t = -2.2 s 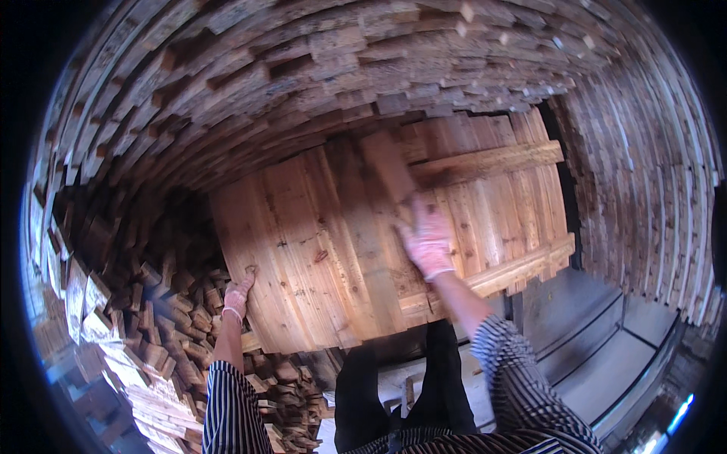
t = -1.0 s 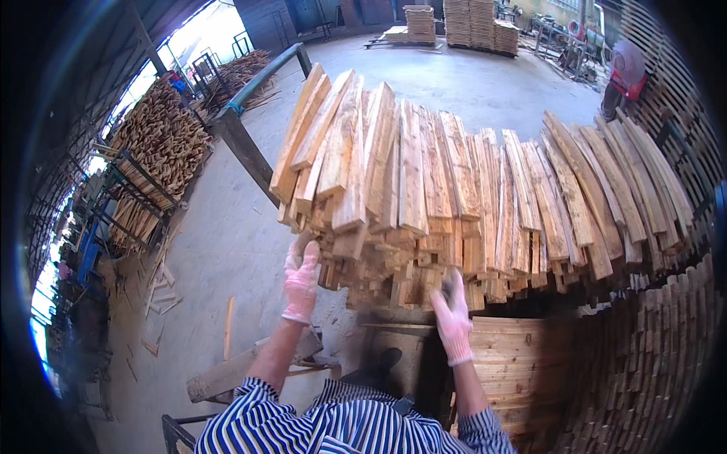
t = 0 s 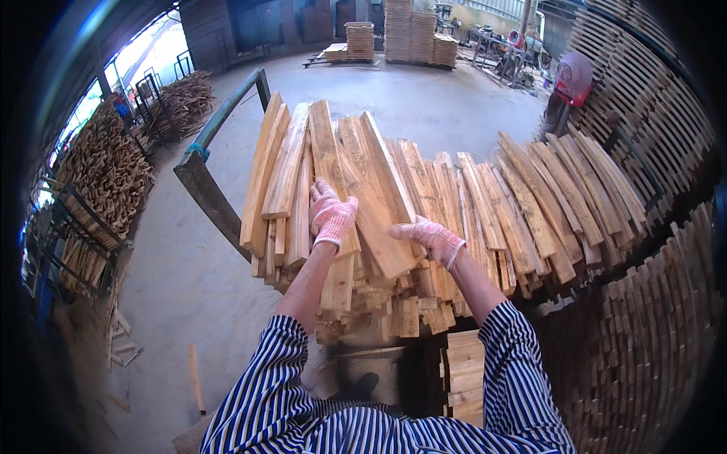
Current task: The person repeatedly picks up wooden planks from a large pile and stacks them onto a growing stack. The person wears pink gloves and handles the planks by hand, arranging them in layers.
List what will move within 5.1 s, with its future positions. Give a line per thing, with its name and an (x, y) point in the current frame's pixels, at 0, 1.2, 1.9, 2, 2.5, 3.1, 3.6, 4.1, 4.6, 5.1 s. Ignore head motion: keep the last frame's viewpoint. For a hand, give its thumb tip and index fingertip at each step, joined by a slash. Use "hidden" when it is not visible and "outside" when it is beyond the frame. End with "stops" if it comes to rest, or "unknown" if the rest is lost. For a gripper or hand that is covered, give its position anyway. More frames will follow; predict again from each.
bunch of wooden planks: (376, 193) (560, 350) (519, 430) outside outside outside outside outside outside outside
wide orange-brown plank: (331, 176) (506, 314) (518, 386) (509, 397) (501, 397) (499, 403) (499, 399) (503, 404) outside outside
left hand: (348, 204)/(313, 181) (499, 387)/(506, 371) (518, 395)/(514, 391) (515, 398)/(508, 396) (513, 396)/(504, 397) (512, 396)/(501, 401) (512, 390)/(501, 394) (516, 394)/(505, 398) (473, 449)/(503, 432) (500, 446)/(515, 428)
right hand: (386, 236)/(394, 231) (522, 395)/(550, 373) (518, 435)/(509, 437) outside outside outside (499, 453)/outside (506, 442)/(513, 452) outside outside

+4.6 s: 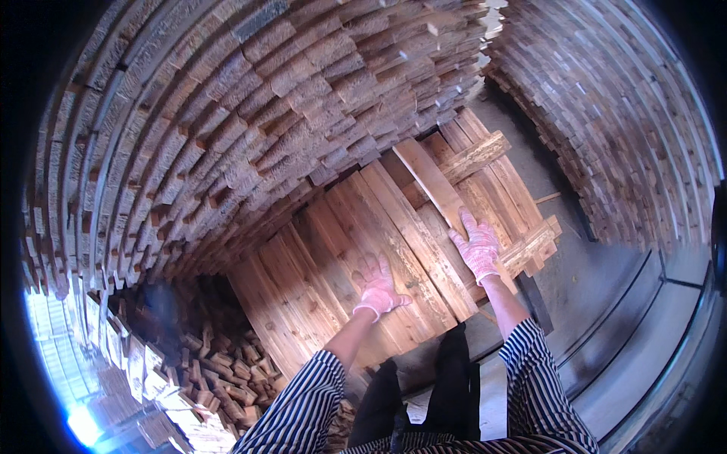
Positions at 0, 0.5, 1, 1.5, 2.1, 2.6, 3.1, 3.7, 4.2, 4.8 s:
wide orange-brown plank: (452, 210) (444, 223) hidden hidden hidden hidden hidden (419, 267) hidden hidden
bunch of pale and orange planks: outside outside outside outside outside outside outside (328, 296) (389, 268) (426, 225)
left hand: (413, 298)/(376, 252) (391, 278)/(359, 249) (340, 448)/(338, 437) outside outside outside outside (341, 350)/(308, 308) (376, 253)/(380, 250) (397, 216)/(410, 221)
right hand: (445, 241)/(456, 213) (446, 243)/(450, 215) (305, 371)/(285, 352) outside outside outside outside (329, 360)/(320, 296) (433, 240)/(452, 208) (432, 261)/(444, 229)

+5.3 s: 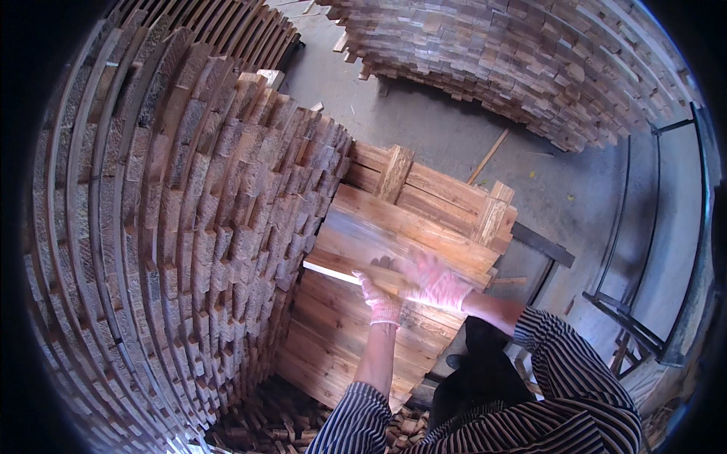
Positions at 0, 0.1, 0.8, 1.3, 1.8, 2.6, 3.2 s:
bunch of pale and orange planks: (386, 263) (390, 257) (426, 213) (426, 213) hidden hidden hidden
left hand: (353, 270)/(374, 259) (362, 263)/(382, 249) (395, 282)/(365, 265) (443, 429)/(435, 422) outside outside outside
right hand: (403, 286)/(401, 250) (407, 296)/(400, 259) (432, 211)/(420, 192) (393, 376)/(376, 351) outside outside outside

